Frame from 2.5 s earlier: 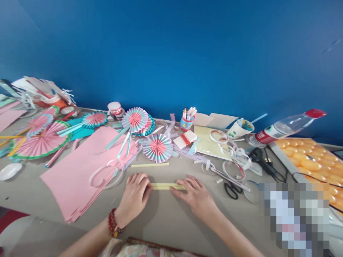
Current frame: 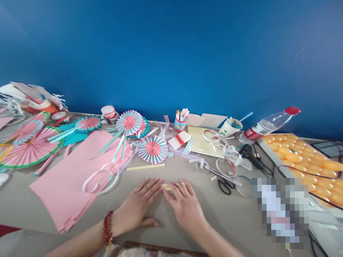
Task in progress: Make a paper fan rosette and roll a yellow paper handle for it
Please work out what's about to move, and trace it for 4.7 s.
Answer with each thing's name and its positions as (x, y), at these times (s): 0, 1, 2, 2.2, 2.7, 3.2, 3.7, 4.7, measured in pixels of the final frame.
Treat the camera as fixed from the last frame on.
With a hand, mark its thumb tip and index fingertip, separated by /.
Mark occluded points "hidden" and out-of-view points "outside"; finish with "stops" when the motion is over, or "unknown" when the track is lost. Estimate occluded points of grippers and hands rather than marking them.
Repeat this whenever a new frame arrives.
yellow rolled paper handle: (164, 186) (167, 186) (167, 184) (168, 184) (166, 183) (161, 185) (162, 185) (170, 182)
left hand: (159, 226)/(165, 189) (156, 191)/(163, 189) (154, 186)/(166, 184) (154, 187)/(168, 183) (158, 189)/(168, 183) (148, 207)/(155, 185) (143, 210)/(148, 186) (159, 185)/(160, 186)
right hand: (170, 199)/(163, 189) (178, 189)/(175, 187) (178, 179)/(179, 184) (180, 179)/(183, 183) (180, 187)/(172, 181) (175, 193)/(167, 183) (184, 190)/(177, 181) (183, 182)/(179, 183)

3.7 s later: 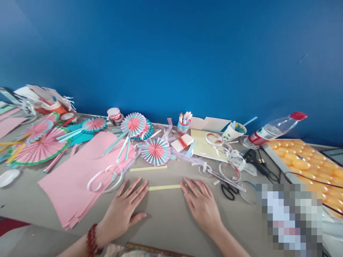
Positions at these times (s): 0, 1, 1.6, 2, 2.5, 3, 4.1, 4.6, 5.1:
yellow rolled paper handle: (164, 187) (172, 188) (176, 201) (172, 221) (167, 242) (154, 202) (150, 187) (149, 184) (150, 182)
left hand: (145, 211)/(150, 188) (160, 187)/(162, 188) (168, 190)/(168, 193) (143, 201)/(149, 205) (138, 204)/(128, 211) (134, 189)/(127, 195) (142, 174)/(144, 178) (143, 173)/(148, 175) (148, 163)/(149, 165)
right hand: (186, 193)/(178, 183) (184, 185)/(181, 186) (177, 191)/(181, 196) (189, 204)/(192, 210) (194, 211)/(202, 218) (197, 189)/(203, 201) (183, 179)/(188, 188) stops

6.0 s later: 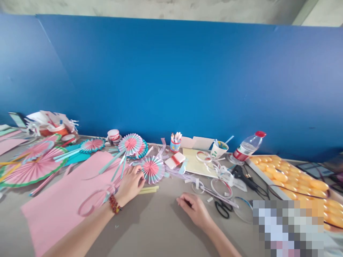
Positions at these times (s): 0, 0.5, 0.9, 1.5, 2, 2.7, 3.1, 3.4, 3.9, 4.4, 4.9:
yellow rolled paper handle: (146, 188) (146, 188) (146, 188) (146, 188) (147, 179) (151, 215) (153, 219) (154, 220) (151, 221) (147, 221) (147, 219)
pink and blue paper rosette: (151, 169) (156, 170) (165, 181) (169, 181) (164, 178) stops
left hand: (142, 178)/(143, 180) (144, 180)/(145, 182) (153, 191)/(155, 194) (146, 186)/(147, 189) (139, 179)/(140, 182) (163, 201)/(159, 204) (164, 201)/(158, 209) (163, 202)/(160, 206) (163, 203)/(159, 204) stops
right hand: (178, 198)/(182, 208) (179, 197)/(180, 206) (176, 195)/(175, 197) (184, 193)/(185, 193) (184, 195)/(182, 197) (188, 192)/(186, 195) (185, 193)/(182, 193) (183, 196)/(180, 195) (194, 187)/(191, 185) (211, 169)/(208, 167) (224, 163)/(221, 159)

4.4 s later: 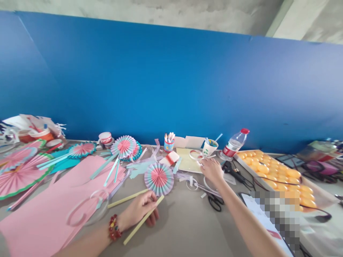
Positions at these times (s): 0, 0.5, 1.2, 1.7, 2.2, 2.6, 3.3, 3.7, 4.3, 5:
yellow rolled paper handle: (144, 220) (144, 220) (144, 220) (145, 220) (145, 219) (145, 220) (145, 218) (145, 219) (146, 216) (147, 213)
white double-sided tape roll: (203, 161) (203, 161) (203, 161) (203, 161) (200, 155) (207, 156) (190, 183) (193, 190) (174, 197) (173, 195)
left hand: (159, 202)/(155, 204) (159, 201)/(154, 204) (161, 206)/(156, 208) (162, 208)/(156, 210) (161, 209)/(157, 209) (161, 208)/(157, 210) (161, 207)/(157, 208) (161, 207)/(157, 209) (159, 198)/(160, 195) (142, 179)/(146, 163)
right hand: (204, 166)/(201, 165) (215, 160)/(212, 156) (207, 167)/(205, 164) (211, 165)/(211, 166) (205, 161)/(204, 162) (210, 152)/(212, 157) (190, 180)/(194, 187) (198, 177)/(197, 185) (184, 181)/(184, 191) (178, 182)/(178, 192)

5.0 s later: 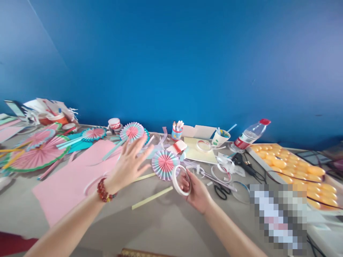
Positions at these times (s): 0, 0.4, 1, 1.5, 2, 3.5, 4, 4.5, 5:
yellow rolled paper handle: (153, 197) (153, 197) (153, 197) (153, 197) (156, 189) (156, 194) (156, 194) (156, 194) (165, 200)
white double-sided tape roll: (181, 180) (174, 186) (173, 187) (188, 172) (180, 177) (172, 180) (173, 179) (177, 185) (189, 180)
left hand: (150, 163)/(154, 149) (166, 191)/(167, 196) (168, 195)/(166, 196) (163, 185)/(164, 184) (162, 191)/(163, 193) (161, 181)/(161, 182) (159, 181)/(161, 184) (160, 182)/(161, 184) (163, 197)/(164, 199)

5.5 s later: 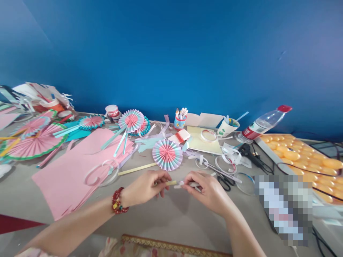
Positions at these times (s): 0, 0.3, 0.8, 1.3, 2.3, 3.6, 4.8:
yellow rolled paper handle: (162, 184) (165, 185) (166, 185) (166, 185) (153, 184) (169, 178) (151, 189)
white double-sided tape roll: (190, 185) (190, 186) (190, 186) (189, 186) (188, 186) (186, 175) (193, 167)
left hand: (170, 184)/(172, 185) (171, 185)/(174, 186) (170, 185)/(176, 187) (169, 185)/(175, 186) (168, 186)/(172, 185) (179, 179)/(176, 183) (167, 188)/(172, 184)
right hand: (184, 184)/(187, 187) (181, 185)/(185, 188) (182, 184)/(185, 186) (181, 184)/(185, 186) (184, 186)/(183, 188) (184, 182)/(180, 186) (195, 171)/(192, 168)

